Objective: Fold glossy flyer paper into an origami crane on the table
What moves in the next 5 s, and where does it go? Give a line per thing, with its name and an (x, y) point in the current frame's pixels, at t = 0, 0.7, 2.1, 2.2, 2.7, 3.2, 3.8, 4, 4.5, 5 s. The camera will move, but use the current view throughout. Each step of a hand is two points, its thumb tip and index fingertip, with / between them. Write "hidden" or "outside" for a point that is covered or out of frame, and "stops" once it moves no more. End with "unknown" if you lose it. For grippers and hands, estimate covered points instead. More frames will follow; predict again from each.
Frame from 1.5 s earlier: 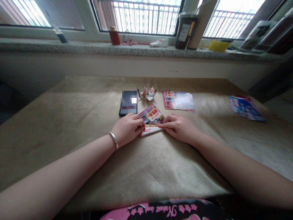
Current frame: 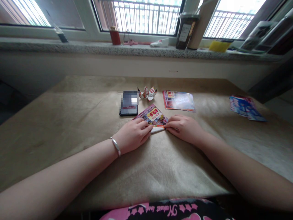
left hand: (151, 134)/(153, 129) (152, 134)/(154, 129) (150, 136)/(157, 129) (149, 135)/(157, 129) (148, 136)/(157, 129) (150, 138)/(158, 131) (151, 140)/(161, 133) stops
right hand: (168, 128)/(165, 129) (168, 129)/(166, 130) (167, 130)/(163, 131) (166, 130)/(163, 132) (166, 131)/(162, 131) (166, 133)/(161, 132) (167, 133)/(162, 133) (167, 132)/(162, 133) (172, 131)/(167, 133) (177, 129)/(173, 131)

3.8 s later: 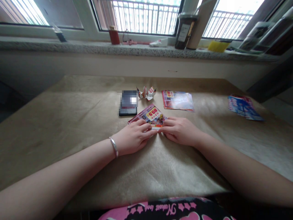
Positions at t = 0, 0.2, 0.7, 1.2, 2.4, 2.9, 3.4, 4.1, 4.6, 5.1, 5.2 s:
right hand: (165, 132)/(160, 132) (165, 132)/(160, 133) (170, 130)/(165, 132) (175, 128)/(171, 131) (182, 125)/(179, 129) (175, 126)/(175, 124) (174, 124)/(173, 122) (176, 126)/(172, 126) (164, 133)/(157, 134) stops

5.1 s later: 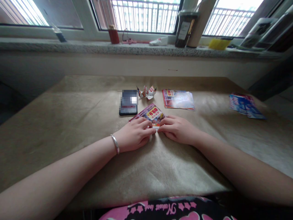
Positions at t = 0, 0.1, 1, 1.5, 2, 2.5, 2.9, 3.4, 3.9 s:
left hand: (150, 136)/(156, 133) (149, 136)/(155, 134) (142, 136)/(142, 138) (140, 137)/(139, 140) (143, 136)/(146, 136) (142, 135)/(140, 138) (142, 135)/(139, 138) (142, 134)/(142, 136) (144, 133)/(151, 129)
right hand: (164, 131)/(158, 133) (164, 131)/(158, 133) (164, 129)/(157, 132) (165, 130)/(158, 132) (164, 130)/(157, 131) (172, 126)/(165, 131) (178, 124)/(172, 129) (181, 122)/(177, 128) (175, 118)/(168, 117)

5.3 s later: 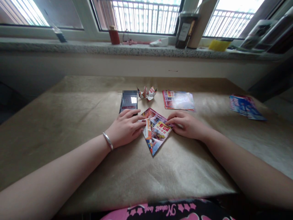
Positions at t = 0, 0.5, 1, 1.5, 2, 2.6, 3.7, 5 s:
partly folded glossy flyer: (155, 129) (154, 129) (159, 128) (161, 126) (162, 125) (163, 121) (165, 120) (166, 119)
left hand: (143, 129)/(148, 124) (147, 133)/(148, 126) (146, 140)/(154, 130) (148, 137)/(155, 132) (148, 136)/(151, 135) (146, 131)/(149, 132) (147, 136)/(154, 131) (147, 137)/(155, 132)
right hand: (173, 127)/(166, 126) (169, 137)/(165, 138) (175, 136)/(169, 139) (170, 126)/(170, 128) (170, 126)/(171, 128) (171, 123)/(172, 125) (171, 120)/(174, 122) (174, 117)/(174, 113)

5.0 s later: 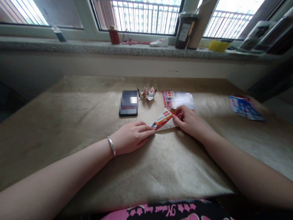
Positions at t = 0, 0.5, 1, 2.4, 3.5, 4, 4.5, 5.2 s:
right hand: (175, 117)/(174, 113) (163, 128)/(159, 127) (161, 127)/(163, 129) (160, 125)/(163, 125) (158, 130)/(154, 131) stops

